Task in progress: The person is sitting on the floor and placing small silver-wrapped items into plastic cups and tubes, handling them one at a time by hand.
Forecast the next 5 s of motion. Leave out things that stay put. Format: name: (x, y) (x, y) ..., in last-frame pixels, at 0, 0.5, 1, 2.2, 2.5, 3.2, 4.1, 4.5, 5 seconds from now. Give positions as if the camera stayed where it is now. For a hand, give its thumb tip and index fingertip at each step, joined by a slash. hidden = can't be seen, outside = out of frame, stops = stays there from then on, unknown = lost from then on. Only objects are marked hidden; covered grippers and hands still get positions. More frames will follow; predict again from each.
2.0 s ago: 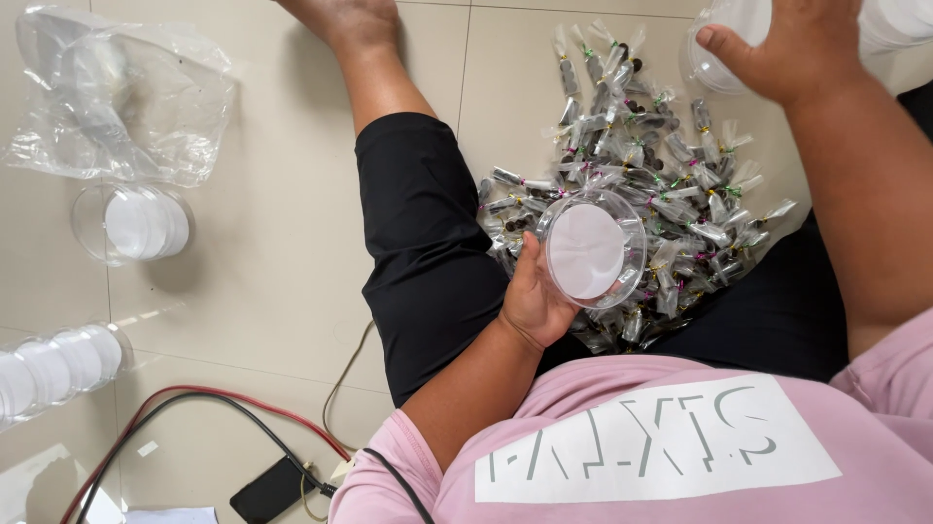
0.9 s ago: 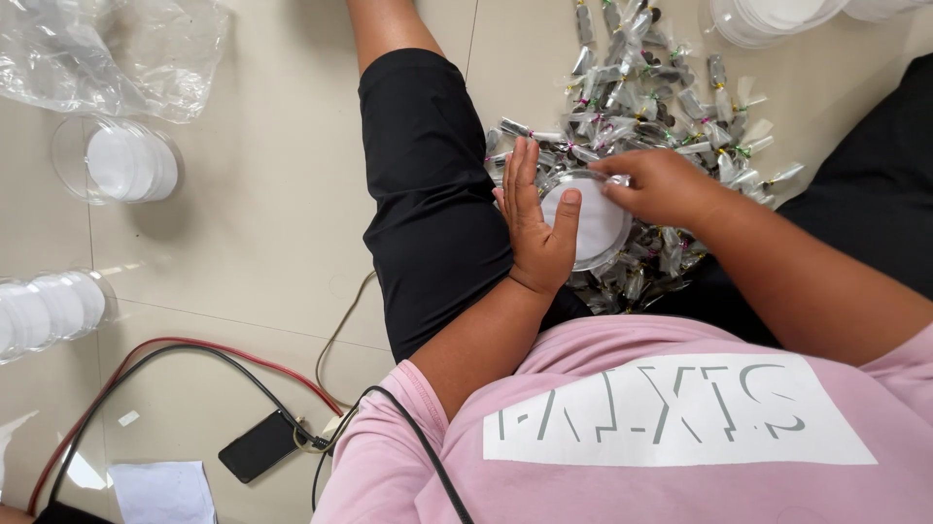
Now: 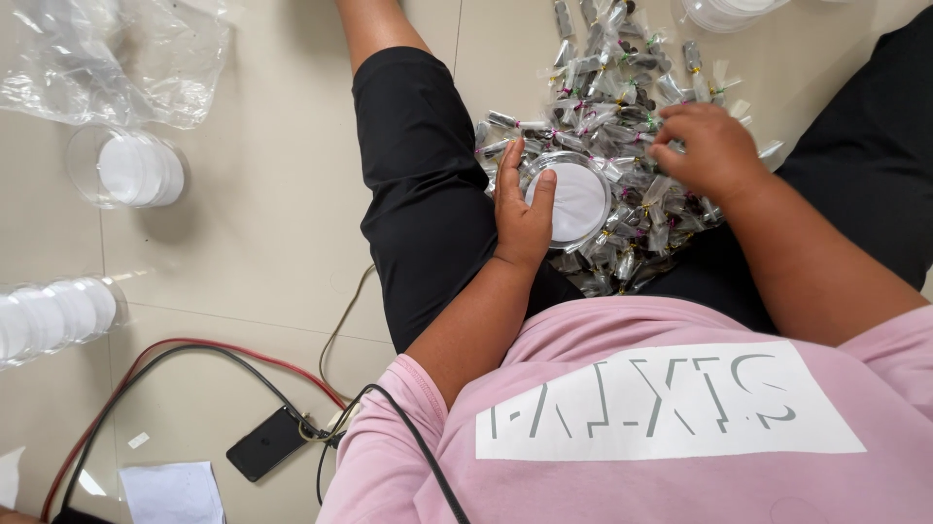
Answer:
clear plastic cup with white liner: (566, 201) (538, 205) stops
silver-wrapped item with green tie: hidden (663, 216) (658, 269) (628, 243) (631, 245) (629, 248) (629, 247) (620, 250) (614, 247)
left hand: (549, 177)/(521, 143) (645, 253)/(646, 214) (645, 269)/(658, 262) (634, 260)/(634, 245) (632, 260)/(633, 243) (624, 259)/(629, 254) (614, 261)/(626, 240) (612, 259)/(616, 240) (604, 245)/(613, 229)
right hand: (656, 150)/(665, 156) (698, 201)/(702, 208) (683, 270)/(677, 263) (638, 248)/(640, 249) (641, 241)/(641, 240) (636, 245)/(632, 237) (639, 241)/(634, 242) (622, 248)/(618, 227) (617, 250)/(616, 247)

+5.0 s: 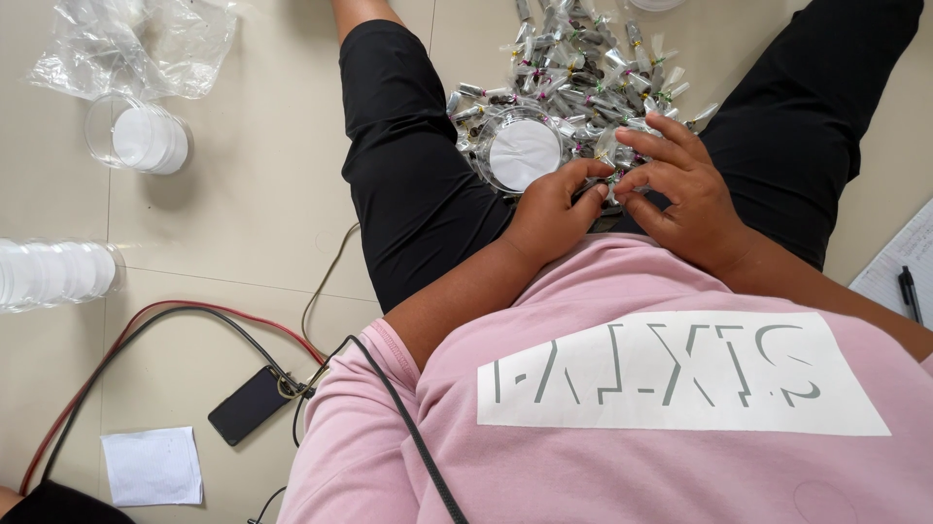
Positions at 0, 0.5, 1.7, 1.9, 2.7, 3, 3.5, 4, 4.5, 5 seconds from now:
left hand: (598, 193)/(609, 175) (592, 180)/(607, 169) (612, 202)/(608, 175) (617, 204)/(614, 181) (596, 182)/(590, 171) (602, 189)/(595, 176) (611, 200)/(624, 191) (602, 185)/(600, 174) (610, 196)/(616, 187) (595, 190)/(605, 182)
right hand: (615, 192)/(615, 188) (618, 179)/(627, 183) (622, 180)/(621, 177) (615, 185)/(619, 182) (620, 183)/(611, 169) (614, 188)/(612, 178) (623, 195)/(619, 198) (613, 187)/(614, 176) (619, 191)/(623, 196) (612, 191)/(611, 181)

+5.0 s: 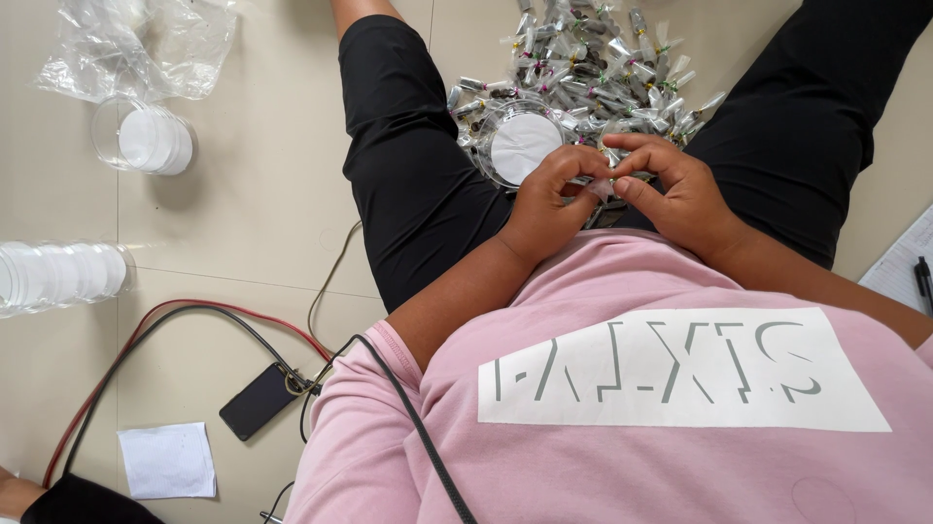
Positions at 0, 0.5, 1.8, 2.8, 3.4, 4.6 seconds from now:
silver-wrapped item with green tie: (604, 185) (601, 180) (617, 193) (541, 146) (537, 146) (536, 133)
left hand: (597, 185)/(606, 177) (598, 179)/(599, 171) (605, 206)/(608, 203) (537, 159)/(529, 150) (535, 162)/(532, 133) (628, 173)/(633, 131)
right hand: (614, 186)/(613, 176) (616, 183)/(611, 151) (633, 172)/(637, 178) (688, 90)/(676, 81) (641, 86)/(646, 91) (641, 166)/(645, 143)

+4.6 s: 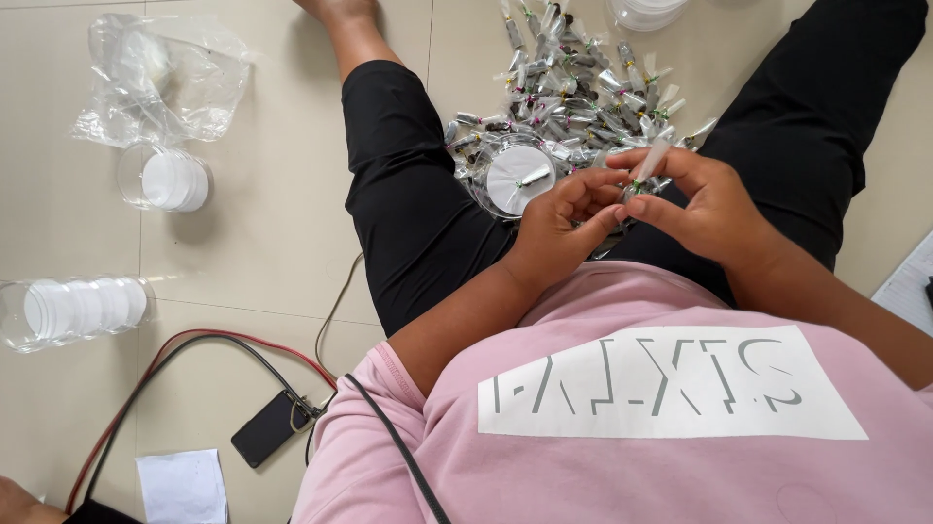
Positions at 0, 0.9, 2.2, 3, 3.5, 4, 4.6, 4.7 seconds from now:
silver-wrapped item with green tie: (637, 182) (617, 195) (615, 190) (609, 193) (607, 193) (609, 195) (619, 200) (620, 202)
left hand: (620, 215)/(622, 176) (586, 197)/(591, 188) (605, 209)/(607, 188) (606, 216)/(602, 188) (602, 202)/(611, 196) (613, 216)/(603, 189) (610, 220)/(608, 196) (610, 221)/(613, 200)
right hand: (631, 210)/(634, 188) (640, 196)/(624, 186) (614, 192)/(622, 191) (617, 191)/(618, 190) (622, 188)/(621, 188) (615, 197)/(621, 188) (622, 195)/(628, 199) (630, 203)/(629, 210)

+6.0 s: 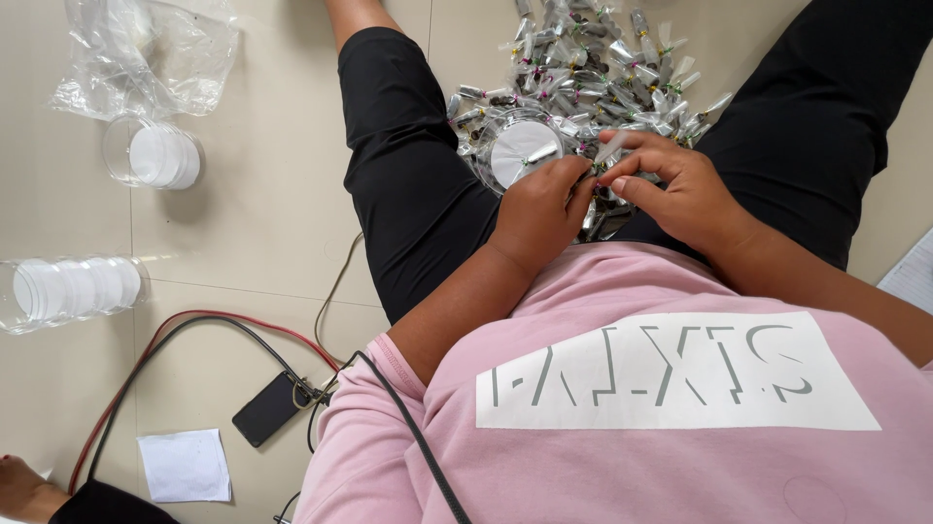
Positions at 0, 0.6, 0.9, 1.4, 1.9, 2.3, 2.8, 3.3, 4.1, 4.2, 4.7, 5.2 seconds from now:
silver-wrapped item with green tie: (598, 162) (604, 171) (604, 163) (606, 168) (611, 174) (616, 173) (601, 163) (595, 168) (597, 185) (597, 184) (609, 192) (601, 192)
left hand: (594, 180)/(587, 168) (597, 183)/(594, 170) (597, 179)/(592, 163) (602, 186)/(601, 167) (602, 189)/(610, 179) (600, 186)/(599, 176) (589, 179)/(585, 166) (589, 182)/(583, 174) (589, 183)/(589, 169) (590, 186)/(589, 173) (599, 198)/(599, 182) (599, 200)/(597, 181)
right hand: (613, 187)/(606, 180) (620, 180)/(622, 181) (611, 191)/(613, 173) (614, 180)/(618, 175) (619, 175)/(625, 175) (627, 184)/(626, 184) (614, 184)/(608, 171) (608, 183)/(597, 164) (610, 198)/(606, 184) (607, 199)/(606, 184) (620, 195)/(614, 196) (614, 203)/(612, 193)

